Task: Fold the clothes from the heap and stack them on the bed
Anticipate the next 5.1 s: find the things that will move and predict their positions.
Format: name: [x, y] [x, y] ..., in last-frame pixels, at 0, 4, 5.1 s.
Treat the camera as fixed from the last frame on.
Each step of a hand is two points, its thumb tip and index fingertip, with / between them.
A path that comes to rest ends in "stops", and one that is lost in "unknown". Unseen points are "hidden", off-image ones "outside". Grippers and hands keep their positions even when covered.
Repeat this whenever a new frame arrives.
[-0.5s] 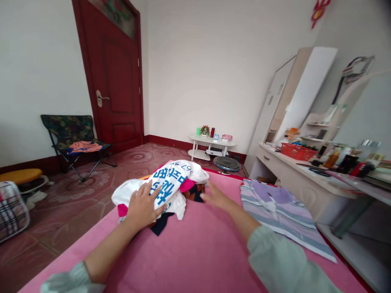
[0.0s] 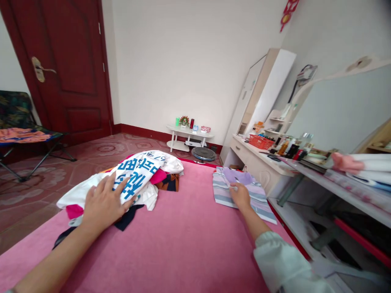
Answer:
lavender and gray striped shirt: [240, 194] [184, 260] [170, 157]
left hand: [133, 194]/[128, 177] outside/[142, 269] [149, 114]/[152, 106]
right hand: [230, 187]/[229, 185] [251, 185]/[252, 190] [255, 200]/[261, 200]

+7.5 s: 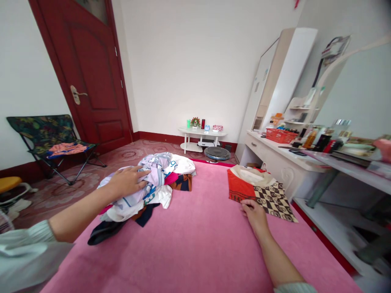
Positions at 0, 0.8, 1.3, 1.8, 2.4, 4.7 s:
lavender and gray striped shirt: [138, 175] [129, 182] stops
red and brown checkered shirt: [258, 190] [249, 187] [241, 179] [207, 191] [214, 213] [206, 223]
right hand: [243, 204]/[242, 203] [250, 189]/[248, 186] [240, 169]/[239, 161] [223, 199]/[221, 195] [227, 205]/[223, 200] [283, 175]/[283, 172]

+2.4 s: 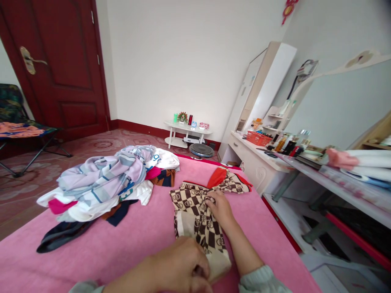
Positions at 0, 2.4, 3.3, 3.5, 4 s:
red and brown checkered shirt: [202, 213] [189, 220] [198, 228] [198, 230] [197, 237]
left hand: outside/[208, 289] [132, 159]/[145, 156] [179, 211]/[175, 198] [179, 213]/[175, 199] [166, 266]/[176, 248]
right hand: [209, 201]/[205, 196] [263, 174]/[263, 171] [225, 203]/[233, 197] [226, 207]/[232, 200] [228, 254]/[219, 228]

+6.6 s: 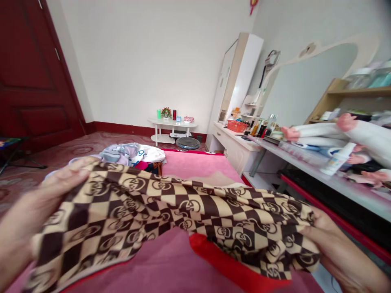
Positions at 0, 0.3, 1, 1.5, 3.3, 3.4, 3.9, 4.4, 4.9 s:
red and brown checkered shirt: [180, 216] [184, 205] [191, 188] [193, 189] [184, 213] [184, 213] [184, 207] [183, 206] [187, 208]

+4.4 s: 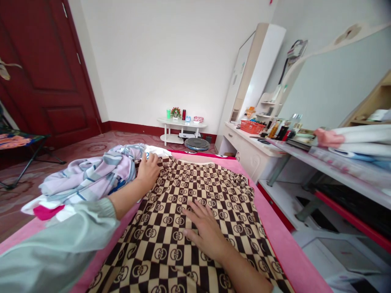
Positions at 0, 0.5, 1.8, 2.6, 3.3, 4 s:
red and brown checkered shirt: [189, 220] [194, 219] [194, 219] [194, 219] [194, 219] [193, 233]
left hand: [157, 171]/[161, 171] [175, 179]/[174, 169] [176, 180]/[175, 172] [174, 191]/[179, 181] [161, 242]/[162, 216] outside
right hand: [184, 229]/[183, 209] [199, 203]/[194, 201] [211, 175]/[217, 169] [224, 193]/[228, 185] [227, 235]/[227, 215] outside

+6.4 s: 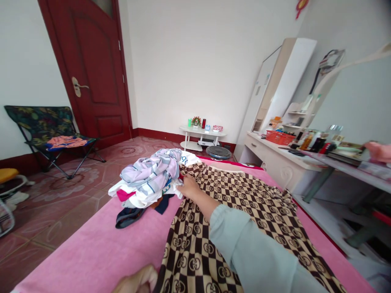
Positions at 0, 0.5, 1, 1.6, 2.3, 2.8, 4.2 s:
red and brown checkered shirt: hidden [246, 230] [248, 228] [244, 219] [242, 213] [244, 216] [248, 229]

